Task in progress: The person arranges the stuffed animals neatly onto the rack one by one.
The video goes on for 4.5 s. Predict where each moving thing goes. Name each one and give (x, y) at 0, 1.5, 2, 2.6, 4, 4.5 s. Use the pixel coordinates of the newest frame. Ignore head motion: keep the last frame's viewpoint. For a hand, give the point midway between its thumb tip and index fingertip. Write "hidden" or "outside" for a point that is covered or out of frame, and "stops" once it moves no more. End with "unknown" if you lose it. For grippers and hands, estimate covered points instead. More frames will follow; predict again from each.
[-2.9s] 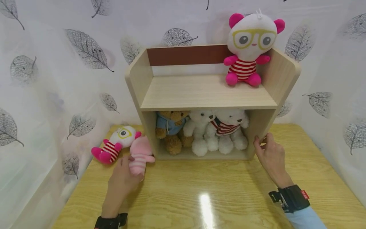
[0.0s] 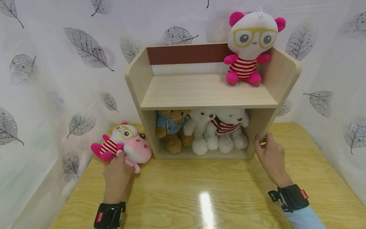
pink hippo plush toy: (134, 155) (160, 146) (188, 132) (197, 66) (207, 49) (207, 49)
left hand: (128, 164) (160, 156) (188, 146) (196, 90) (208, 64) (208, 63)
right hand: (260, 139) (260, 139) (263, 133) stops

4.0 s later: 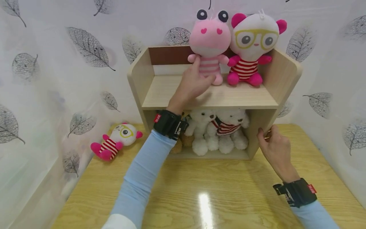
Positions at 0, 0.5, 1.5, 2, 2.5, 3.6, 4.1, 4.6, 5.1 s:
panda plush with yellow glasses: (117, 141) (117, 141) (117, 141) (117, 141) (117, 141) (117, 141) (117, 141) (118, 141) (120, 150)
left hand: (210, 64) (210, 64) (202, 79) (215, 98) (211, 138) (143, 158) (109, 153) (108, 156) (113, 153)

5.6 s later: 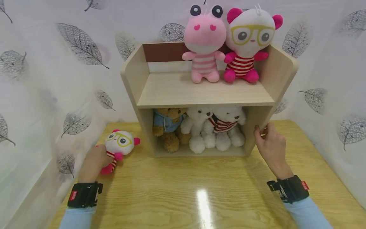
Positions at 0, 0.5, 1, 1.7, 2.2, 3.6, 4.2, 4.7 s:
panda plush with yellow glasses: (116, 150) (113, 151) (113, 152) (122, 159) (137, 166) (177, 104) (163, 59) (159, 56)
left hand: (108, 158) (108, 155) (105, 156) (114, 164) (127, 170) (168, 116) (163, 77) (157, 70)

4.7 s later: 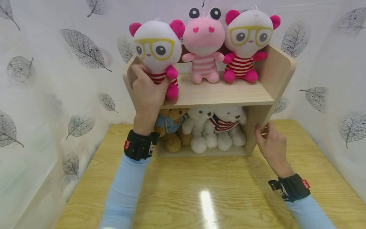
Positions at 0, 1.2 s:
left hand: (158, 72) (163, 67)

